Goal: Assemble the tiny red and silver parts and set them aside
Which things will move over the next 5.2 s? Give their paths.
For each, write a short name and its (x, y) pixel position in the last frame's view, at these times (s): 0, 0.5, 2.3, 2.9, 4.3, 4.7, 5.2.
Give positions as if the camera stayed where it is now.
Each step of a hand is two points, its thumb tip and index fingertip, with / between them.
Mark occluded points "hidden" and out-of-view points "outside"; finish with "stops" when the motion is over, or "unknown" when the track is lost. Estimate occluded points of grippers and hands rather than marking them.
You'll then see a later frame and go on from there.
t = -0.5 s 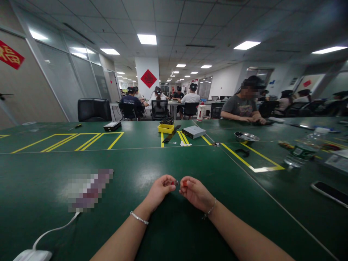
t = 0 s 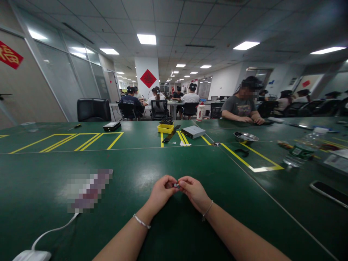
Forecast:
tiny silver and black part: (176, 186) (177, 186) (265, 184) (267, 183) hidden hidden (189, 178)
tiny red part: (180, 184) (180, 185) hidden (269, 185) stops
right hand: (181, 183)/(180, 182) (180, 183)/(177, 184) (270, 180)/(273, 185) (194, 181)/(191, 169) unknown

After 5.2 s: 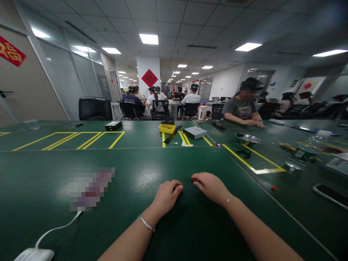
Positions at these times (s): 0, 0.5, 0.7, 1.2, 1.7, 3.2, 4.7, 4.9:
tiny silver and black part: (193, 179) (184, 187) (184, 187) (179, 182) (177, 178) (181, 183) stops
tiny red part: (275, 188) (275, 188) (275, 188) hidden hidden (186, 183) stops
left hand: (181, 187)/(183, 186) (184, 189)/(187, 192) (182, 187)/(186, 192) (178, 182)/(180, 188) (175, 180)/(179, 181) (179, 183)/(181, 189) (179, 186)/(180, 182) (179, 187)/(180, 183)
right hand: (197, 182)/(194, 180) (186, 193)/(184, 191) (188, 192)/(184, 184) (253, 178)/(257, 177) (260, 182)/(258, 181) (189, 180)/(187, 182) (189, 185)/(186, 182) (190, 180)/(186, 182)

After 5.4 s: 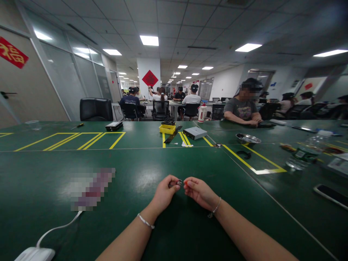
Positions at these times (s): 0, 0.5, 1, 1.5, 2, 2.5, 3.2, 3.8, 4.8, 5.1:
left hand: (179, 187)/(180, 184) (176, 180)/(179, 182) (176, 179)/(179, 184) (179, 185)/(180, 183) (180, 193)/(178, 186) (180, 192)/(181, 184) (181, 190)/(178, 183) (180, 189)/(179, 180) (176, 181)/(178, 179) (178, 182)/(177, 178)
right hand: (188, 184)/(186, 183) (188, 187)/(186, 183) (189, 183)/(186, 184) (190, 181)/(186, 183) (188, 190)/(187, 184) (188, 192)/(186, 185) (189, 186)/(188, 185) (188, 190)/(186, 184) (188, 186)/(185, 183) (189, 183)/(186, 185)

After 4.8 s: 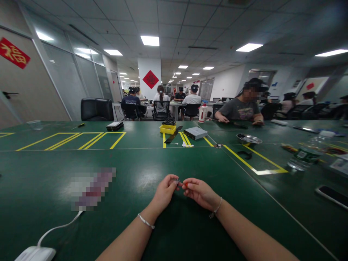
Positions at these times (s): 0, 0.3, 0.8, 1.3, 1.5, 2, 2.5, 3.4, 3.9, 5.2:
left hand: (177, 182)/(179, 179) (178, 182)/(178, 178) (178, 185)/(180, 181) (179, 191)/(178, 184) (179, 187)/(180, 183) (178, 184)/(181, 181) (180, 193)/(180, 187) (180, 187)/(181, 184) (181, 187)/(182, 185) (182, 190)/(182, 187)

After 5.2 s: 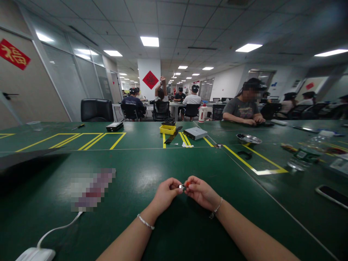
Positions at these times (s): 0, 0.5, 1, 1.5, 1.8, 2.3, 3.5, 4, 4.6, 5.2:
tiny silver and black part: (182, 187) (178, 186) (177, 182) (177, 183) (181, 185) (182, 186) (179, 187) (200, 175) hidden hidden
tiny red part: (187, 184) (187, 182) (187, 186) (186, 185) (186, 188) (185, 186) (183, 186) (200, 172) hidden hidden
left hand: (182, 191)/(182, 187) (179, 190)/(179, 184) (175, 178)/(179, 188) (174, 179)/(178, 187) (180, 185)/(181, 186) (182, 190)/(182, 187) (181, 190)/(180, 189) (179, 187)/(178, 179) (176, 187)/(177, 183) (176, 188)/(177, 183)
right hand: (190, 188)/(190, 183) (191, 182)/(187, 182) (189, 185)/(187, 185) (189, 185)/(187, 184) (189, 189)/(186, 186) (186, 186)/(185, 184) (183, 188)/(181, 184) (201, 172)/(199, 169) (265, 181)/(263, 180) (257, 177)/(258, 172)

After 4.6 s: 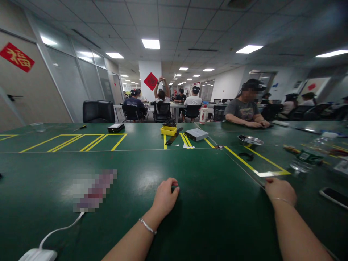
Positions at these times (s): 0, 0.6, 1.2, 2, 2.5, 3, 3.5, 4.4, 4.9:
tiny silver and black part: hidden hidden (270, 188) hidden hidden hidden (184, 188) (181, 190) (181, 188)
left hand: (177, 189)/(178, 184) (177, 190)/(178, 184) (180, 195)/(180, 182) (180, 197)/(182, 185) (180, 197)/(182, 186) (180, 197)/(182, 187) (187, 201)/(183, 187) (179, 189)/(182, 186) (181, 189)/(183, 188)
right hand: (267, 183)/(265, 182) (259, 178)/(260, 173) (184, 200)/(179, 185) (264, 181)/(271, 182) (267, 184)/(270, 185) unknown

